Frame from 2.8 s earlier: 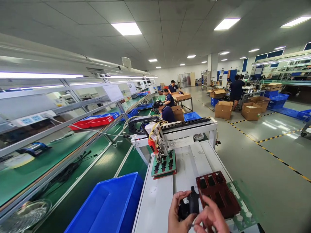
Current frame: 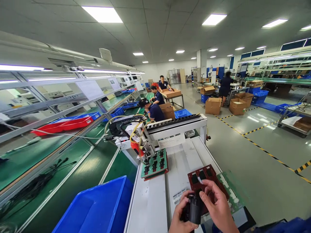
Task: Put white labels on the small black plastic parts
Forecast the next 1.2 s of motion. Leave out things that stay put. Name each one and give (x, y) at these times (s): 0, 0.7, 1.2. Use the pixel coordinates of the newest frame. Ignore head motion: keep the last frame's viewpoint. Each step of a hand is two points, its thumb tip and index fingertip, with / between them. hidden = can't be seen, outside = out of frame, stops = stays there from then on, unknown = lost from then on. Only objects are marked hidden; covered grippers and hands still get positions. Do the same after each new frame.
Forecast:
black plastic parts: (194, 208) (186, 202) (186, 202)
small white label: (200, 180) (192, 209) (192, 208)
left hand: (197, 225)/(194, 198) (190, 210)/(186, 193) (190, 210)/(186, 192)
right hand: (202, 192)/(201, 187) (193, 201)/(196, 213) (193, 201)/(196, 212)

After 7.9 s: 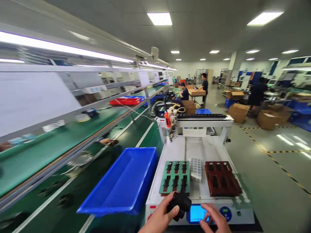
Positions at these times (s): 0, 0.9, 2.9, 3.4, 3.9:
black plastic parts: hidden hidden outside outside (209, 189)
left hand: (180, 206)/(180, 193) (219, 174)/(224, 159) outside unknown
right hand: (204, 215)/(200, 201) (230, 168)/(226, 164) unknown

